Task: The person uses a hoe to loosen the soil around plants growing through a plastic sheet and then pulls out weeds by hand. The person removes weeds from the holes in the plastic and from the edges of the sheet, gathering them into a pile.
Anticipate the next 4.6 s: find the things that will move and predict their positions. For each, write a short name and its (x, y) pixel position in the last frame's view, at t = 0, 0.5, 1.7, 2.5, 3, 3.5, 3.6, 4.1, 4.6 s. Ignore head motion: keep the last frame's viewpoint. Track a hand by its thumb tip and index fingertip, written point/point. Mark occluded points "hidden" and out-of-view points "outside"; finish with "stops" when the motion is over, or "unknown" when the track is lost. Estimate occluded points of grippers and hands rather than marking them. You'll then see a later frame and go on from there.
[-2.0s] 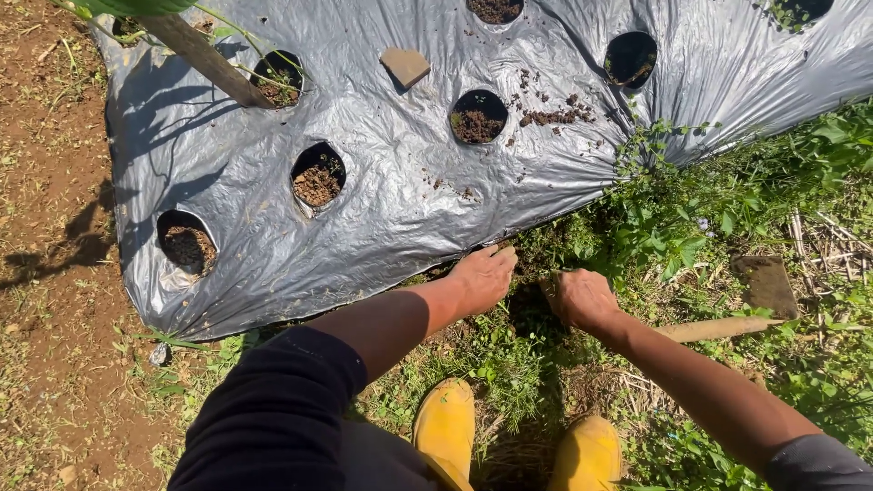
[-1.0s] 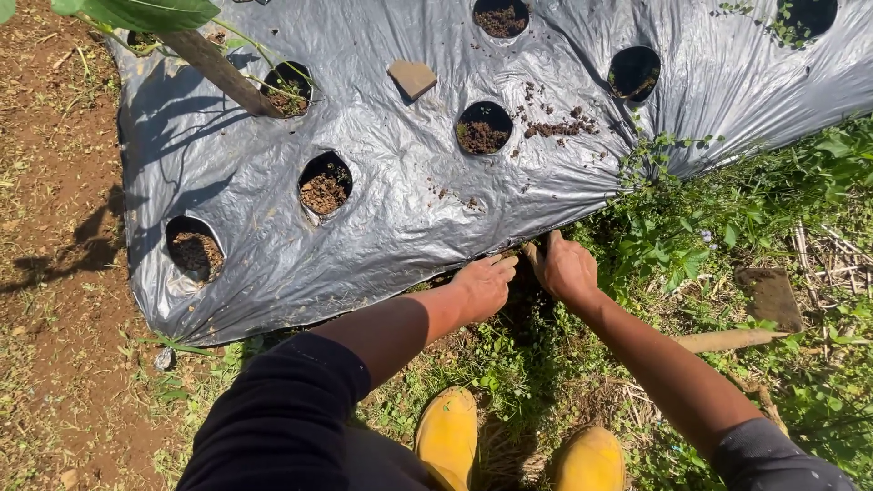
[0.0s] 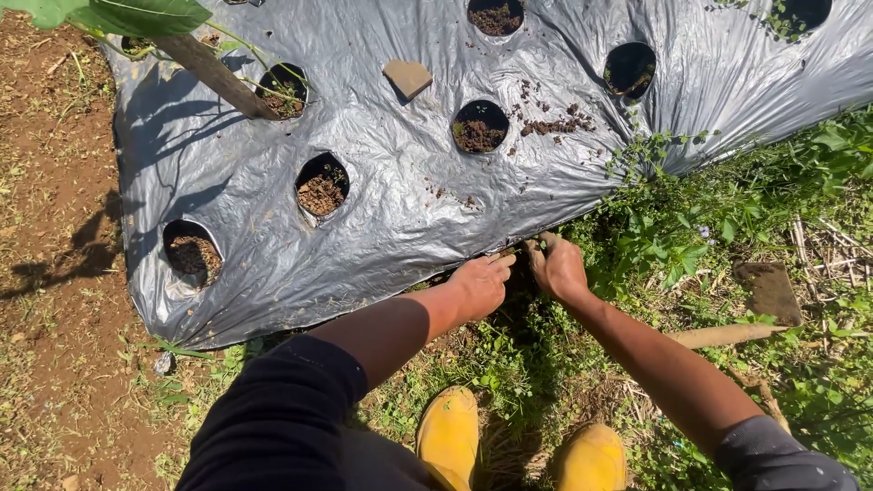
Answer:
clump of small green weeds with soil: hidden hidden (552, 259) (552, 259) (552, 259) (552, 259) (559, 270) (546, 270) (547, 284)
right hand: (528, 254)/(531, 251) (523, 244)/(529, 251) (547, 269)/(563, 262) (567, 231)/(585, 231) (572, 266)/(581, 262) (580, 269)/(573, 251) (558, 283)/(563, 268) (553, 264)/(559, 263) (550, 301)/(560, 301)

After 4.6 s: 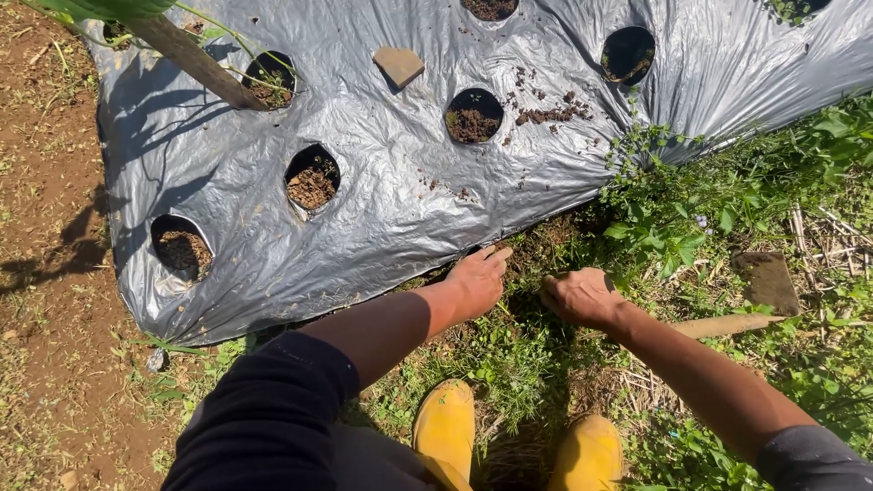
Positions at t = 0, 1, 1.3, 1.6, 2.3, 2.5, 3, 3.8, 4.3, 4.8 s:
right hand: (546, 293)/(556, 293) (552, 266)/(565, 257) (560, 266)/(556, 257) (559, 277)/(553, 266) (527, 287)/(533, 283) (523, 269)/(532, 267) (516, 244)/(525, 252) (570, 262)/(572, 253) (541, 312)/(551, 315) (549, 301)/(560, 305)

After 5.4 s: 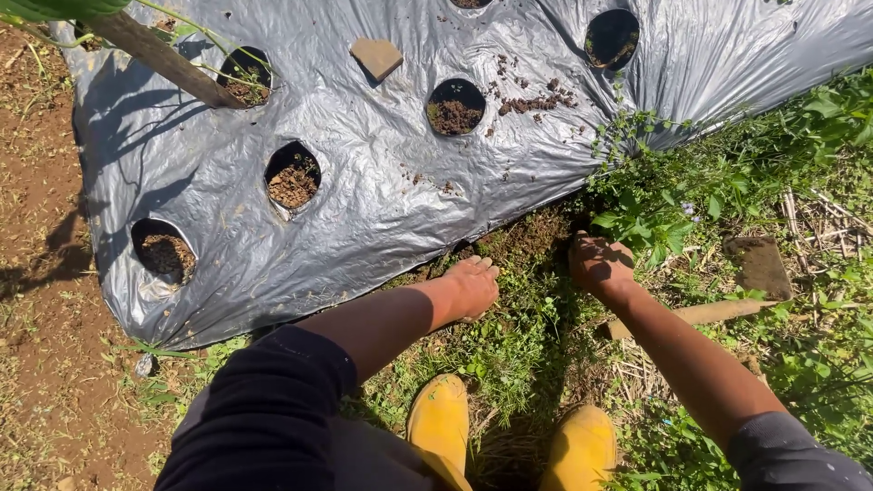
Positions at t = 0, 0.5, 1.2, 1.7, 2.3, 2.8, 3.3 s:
clump of small green weeds with soil: (535, 278) (535, 278) (535, 278) (535, 278) (518, 339) (503, 345) (503, 345)
left hand: (480, 293)/(492, 285) (481, 289)/(490, 284) (482, 289)/(492, 282) (481, 293)/(490, 285) (459, 323)/(461, 317) (448, 326)/(448, 319) (441, 323)/(445, 316)
right hand: (587, 252)/(596, 252) (579, 280)/(562, 267) (576, 285)/(545, 277) (541, 299)/(545, 289) (526, 338)/(544, 351) (508, 291)/(510, 275) (504, 263)/(527, 265)

